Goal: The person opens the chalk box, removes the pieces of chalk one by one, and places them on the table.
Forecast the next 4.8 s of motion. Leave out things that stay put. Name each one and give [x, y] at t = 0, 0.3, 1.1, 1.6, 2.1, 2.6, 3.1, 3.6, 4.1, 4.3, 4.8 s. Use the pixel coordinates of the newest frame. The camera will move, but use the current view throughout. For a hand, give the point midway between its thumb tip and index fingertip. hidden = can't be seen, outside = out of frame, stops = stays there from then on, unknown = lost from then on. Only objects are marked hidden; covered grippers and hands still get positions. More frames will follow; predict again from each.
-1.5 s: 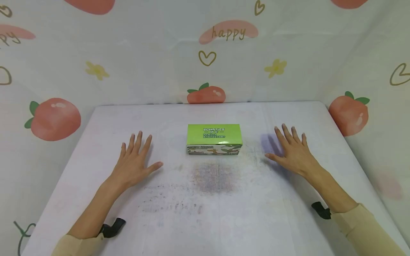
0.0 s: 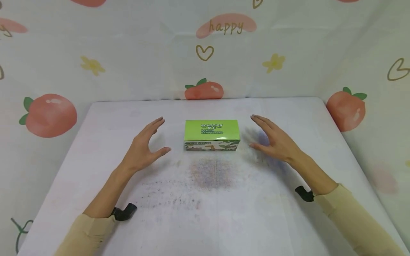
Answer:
left hand: [165, 136] [168, 135] [179, 132] [186, 132] stops
right hand: [250, 132] [245, 130] [231, 129] [223, 130] [220, 132] [220, 133] [221, 131] [222, 129] [226, 126] [227, 124] [233, 126]

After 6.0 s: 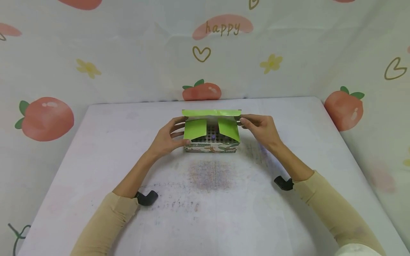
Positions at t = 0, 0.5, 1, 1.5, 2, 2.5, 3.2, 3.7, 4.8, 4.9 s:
left hand: [186, 130] [187, 129] [189, 128] [189, 129] [192, 129] [186, 126] [176, 116] [174, 115] [180, 127] [182, 127]
right hand: [238, 119] [234, 120] [232, 122] [231, 123] [227, 129] [230, 126] [240, 119] [244, 117] [245, 123] [245, 123]

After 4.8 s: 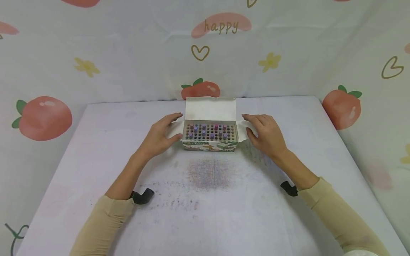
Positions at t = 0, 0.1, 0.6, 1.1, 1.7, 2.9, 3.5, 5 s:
left hand: [179, 126] [181, 126] [187, 127] stops
right hand: [244, 122] [244, 122] [238, 123] [233, 124] [225, 127] [222, 127] [224, 122] [229, 115]

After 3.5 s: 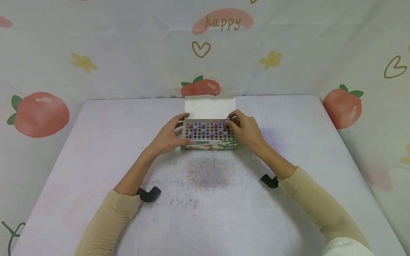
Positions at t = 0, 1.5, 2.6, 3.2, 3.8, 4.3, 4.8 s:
pink chalk stick: [226, 124] [228, 121] [215, 142] [209, 154] [202, 166] [199, 170] [198, 171]
right hand: [225, 121] [230, 114] [215, 134] [210, 143] [200, 154] [196, 159] [195, 161]

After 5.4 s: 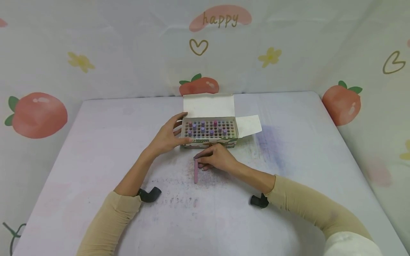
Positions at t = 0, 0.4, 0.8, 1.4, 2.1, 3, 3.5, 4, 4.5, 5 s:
right hand: [194, 161] [194, 161] [195, 160] [197, 154] [214, 137] [227, 126] [226, 128] [223, 134] stops

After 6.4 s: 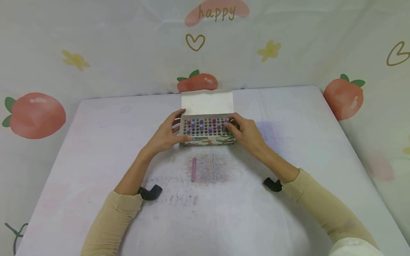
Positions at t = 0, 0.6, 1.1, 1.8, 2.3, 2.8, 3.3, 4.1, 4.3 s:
purple chalk stick: [226, 124] [230, 119] [230, 122] [218, 140] [211, 152] [206, 161] [203, 167] [200, 169] [201, 169]
right hand: [223, 124] [231, 114] [229, 117] [217, 135] [209, 143] [202, 151] [200, 157] stops

